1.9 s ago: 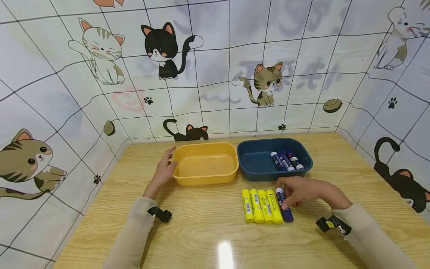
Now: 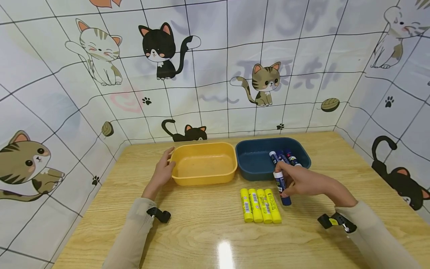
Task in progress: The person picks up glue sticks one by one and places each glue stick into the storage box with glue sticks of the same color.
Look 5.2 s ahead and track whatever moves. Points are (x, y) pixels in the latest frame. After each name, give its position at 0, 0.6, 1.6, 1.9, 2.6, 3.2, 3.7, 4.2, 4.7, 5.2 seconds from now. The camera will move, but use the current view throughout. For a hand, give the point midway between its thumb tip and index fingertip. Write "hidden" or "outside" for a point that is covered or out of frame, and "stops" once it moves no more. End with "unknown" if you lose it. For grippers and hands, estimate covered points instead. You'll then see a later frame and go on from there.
blue glue stick: (283, 188) (281, 181) (277, 163) (276, 158) (270, 148) (270, 151) (270, 155) (270, 158) stops
right hand: (281, 186) (280, 180) (276, 162) (275, 155) (267, 143) (270, 144) (269, 150) (268, 153) stops

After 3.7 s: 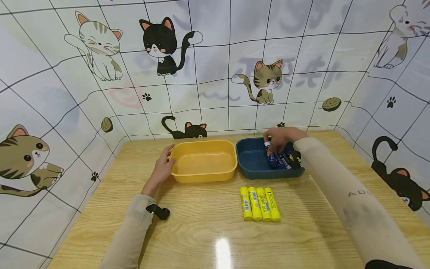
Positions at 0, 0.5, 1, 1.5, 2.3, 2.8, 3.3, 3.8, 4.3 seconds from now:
right hand: (270, 149) (268, 151) (268, 154) (268, 153) (274, 148) (271, 165) (271, 183) (271, 191) (270, 196)

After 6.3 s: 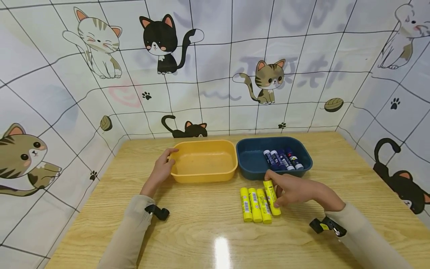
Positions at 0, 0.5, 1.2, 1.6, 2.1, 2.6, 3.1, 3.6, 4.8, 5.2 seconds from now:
yellow glue stick: (272, 198) (272, 195) (264, 182) (250, 170) (235, 151) (224, 146) (222, 151) (223, 159) (226, 161) (229, 161)
right hand: (272, 195) (272, 193) (266, 181) (251, 168) (236, 149) (224, 143) (221, 147) (222, 153) stops

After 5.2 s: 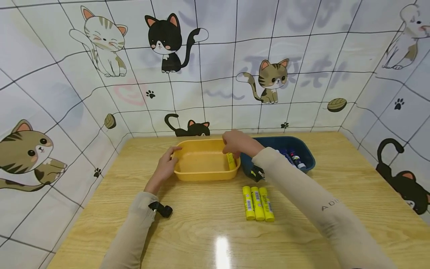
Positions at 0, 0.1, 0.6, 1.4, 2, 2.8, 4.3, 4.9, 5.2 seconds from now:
right hand: (228, 150) (230, 149) (251, 163) (266, 191) (267, 192) (265, 197) (267, 196) (270, 195) (270, 194)

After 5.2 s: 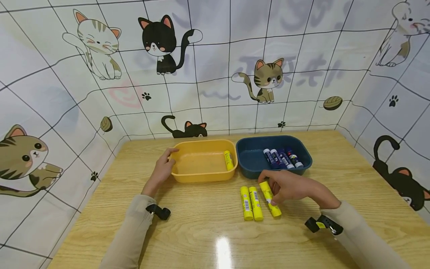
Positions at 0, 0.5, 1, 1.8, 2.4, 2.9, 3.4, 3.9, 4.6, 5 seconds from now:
yellow glue stick: (271, 200) (270, 195) (266, 191) (257, 178) (245, 164) (231, 152) (221, 145) (216, 143) (218, 154) (220, 157)
right hand: (267, 194) (267, 191) (264, 187) (256, 173) (244, 159) (230, 147) (220, 141) (215, 137) (217, 148) (219, 150)

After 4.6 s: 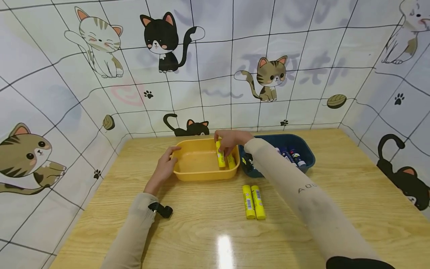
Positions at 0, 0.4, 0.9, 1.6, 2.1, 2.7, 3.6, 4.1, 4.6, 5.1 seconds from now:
right hand: (219, 147) (221, 149) (221, 151) (223, 153) (224, 152) (231, 154) (259, 185) (261, 190) (260, 189) (259, 194)

